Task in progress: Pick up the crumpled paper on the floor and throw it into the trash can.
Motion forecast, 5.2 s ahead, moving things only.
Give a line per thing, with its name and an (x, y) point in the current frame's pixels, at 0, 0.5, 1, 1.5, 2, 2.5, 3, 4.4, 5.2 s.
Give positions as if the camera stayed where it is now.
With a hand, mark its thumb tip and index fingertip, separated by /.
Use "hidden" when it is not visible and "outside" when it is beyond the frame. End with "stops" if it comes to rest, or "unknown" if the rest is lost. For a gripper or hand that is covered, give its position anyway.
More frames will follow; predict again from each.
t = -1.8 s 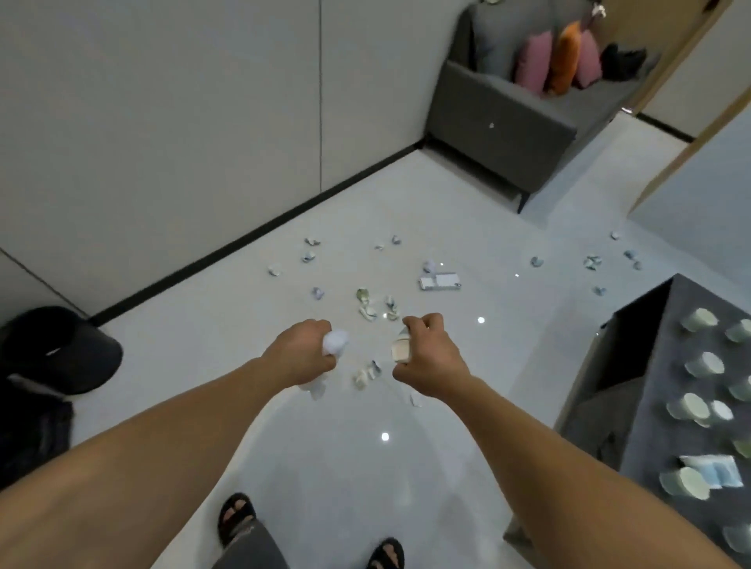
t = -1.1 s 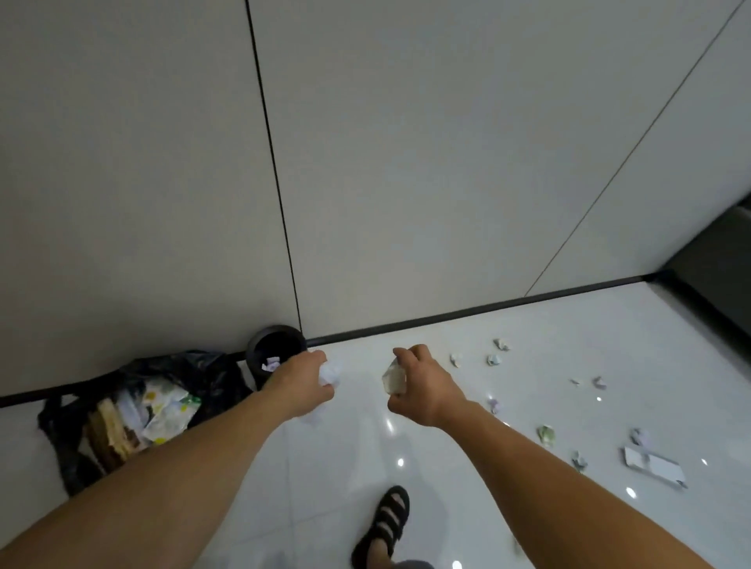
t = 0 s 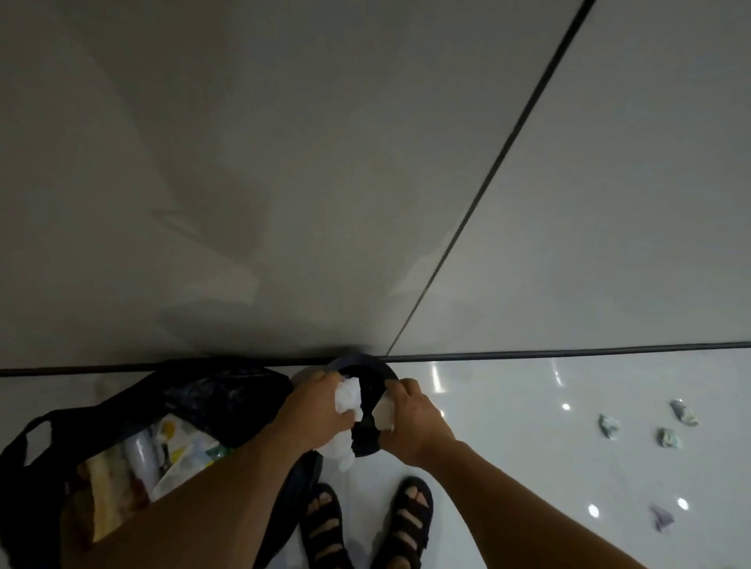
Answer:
left hand: (358, 411)/(343, 383) (352, 402)/(342, 377) (432, 412)/(422, 362) outside unknown
right hand: (374, 436)/(387, 379) (369, 414)/(380, 379) (456, 445)/(478, 387) outside unknown

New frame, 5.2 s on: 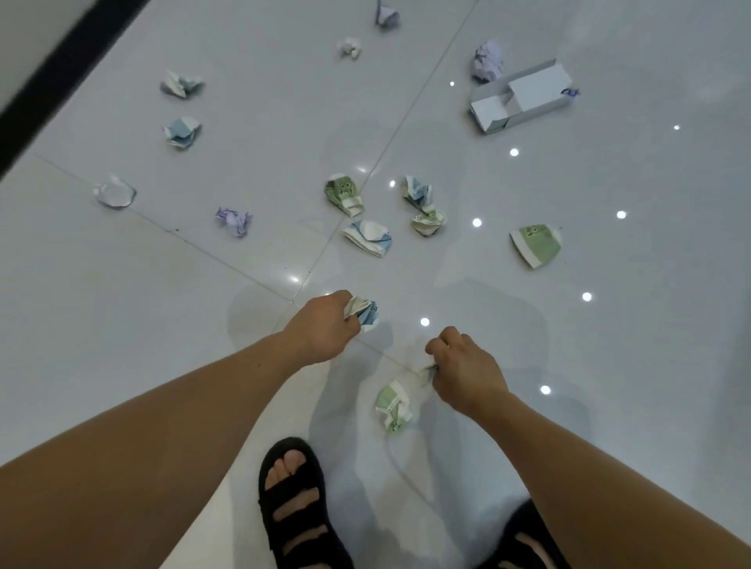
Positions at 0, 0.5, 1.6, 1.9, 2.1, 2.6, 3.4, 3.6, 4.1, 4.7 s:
crumpled blue-and-white paper cup: (361, 311) outside hidden hidden hidden outside hidden hidden hidden hidden
folded blue-and-white paper cup: (431, 372) hidden hidden hidden hidden outside hidden hidden hidden hidden

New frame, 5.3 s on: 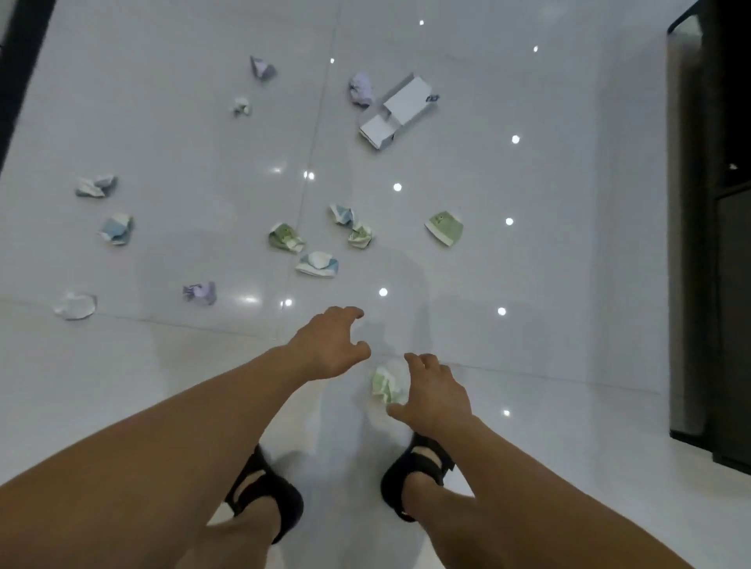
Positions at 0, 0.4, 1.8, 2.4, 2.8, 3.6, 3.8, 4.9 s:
crumpled pale green paper cup: (384, 385) (374, 377) (248, 281) (217, 304) outside hidden hidden hidden
flattened white-and-blue paper cup: (317, 264) (317, 264) (311, 263) (287, 289) outside hidden hidden hidden
left hand: (369, 342)/(361, 307) (352, 323)/(349, 301) (252, 290)/(254, 280) (219, 316)/(222, 300) unknown
right hand: (387, 402)/(407, 352) (374, 387)/(380, 362) (309, 272)/(309, 245) (273, 306)/(283, 275) outside unknown

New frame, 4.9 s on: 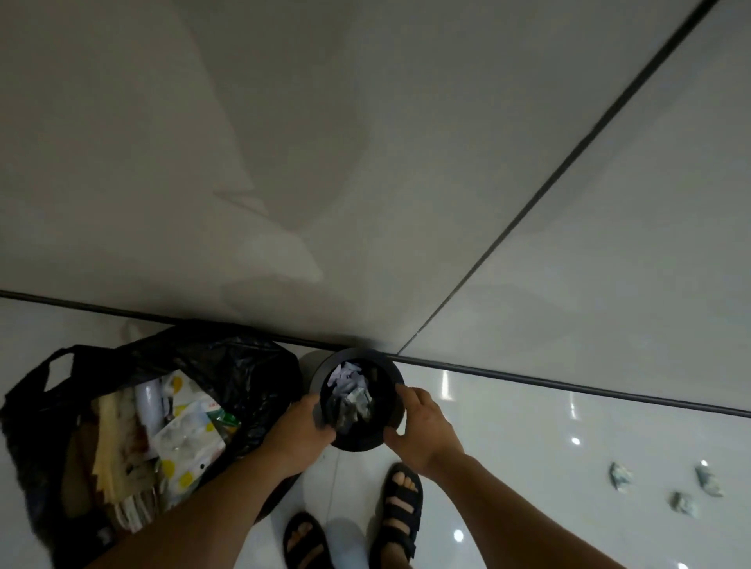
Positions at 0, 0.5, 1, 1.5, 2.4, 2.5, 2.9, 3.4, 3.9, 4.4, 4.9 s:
left hand: (333, 427)/(330, 403) outside/(513, 472) unknown
right hand: (384, 428)/(396, 381) outside unknown

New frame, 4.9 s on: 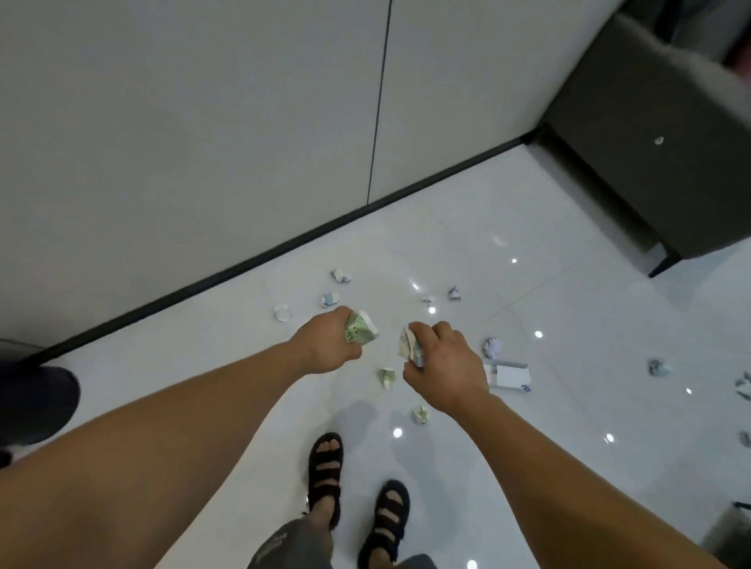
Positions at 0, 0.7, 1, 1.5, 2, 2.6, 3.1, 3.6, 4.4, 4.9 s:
flattened green paper cup: (360, 327) outside outside outside outside hidden hidden hidden hidden hidden
crumpled blue-and-white paper cup: (410, 345) (15, 416) outside outside outside hidden hidden hidden hidden hidden
left hand: (359, 347)/(355, 321) outside outside outside outside outside outside outside (324, 325)/(347, 279) (422, 360)/(422, 333)
right hand: (407, 359)/(410, 325) outside outside outside outside outside outside outside/(19, 353) (370, 405)/(427, 371) (448, 411)/(473, 387)

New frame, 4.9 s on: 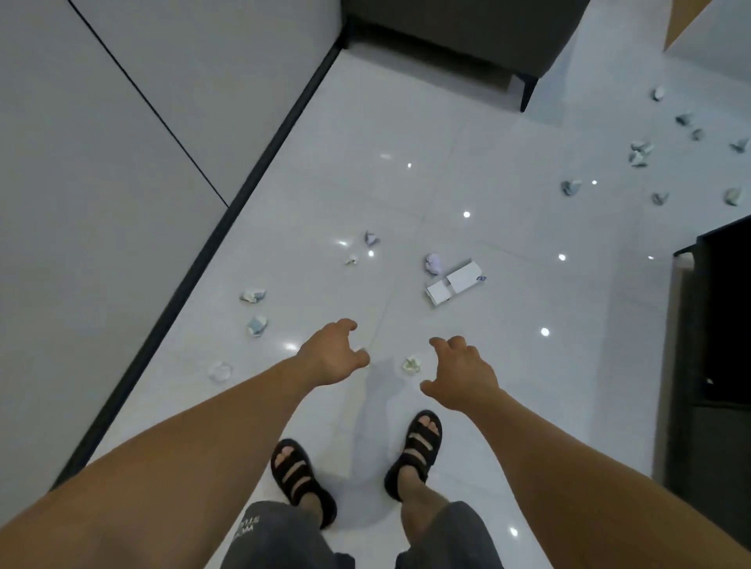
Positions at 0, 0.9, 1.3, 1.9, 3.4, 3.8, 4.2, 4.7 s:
crumpled white-and-green paper cup: (411, 366) (398, 361) (346, 326) (311, 337) hidden hidden outside outside
crumpled green paper cup: (361, 358) (361, 358) (361, 358) (346, 345) outside hidden outside outside
left hand: (366, 353)/(352, 322) (374, 341)/(371, 324) (350, 336)/(349, 329) (318, 345)/(312, 338) unknown
right hand: (424, 380)/(433, 338) (397, 364)/(404, 349) (340, 342)/(345, 311) (347, 351)/(348, 332) unknown

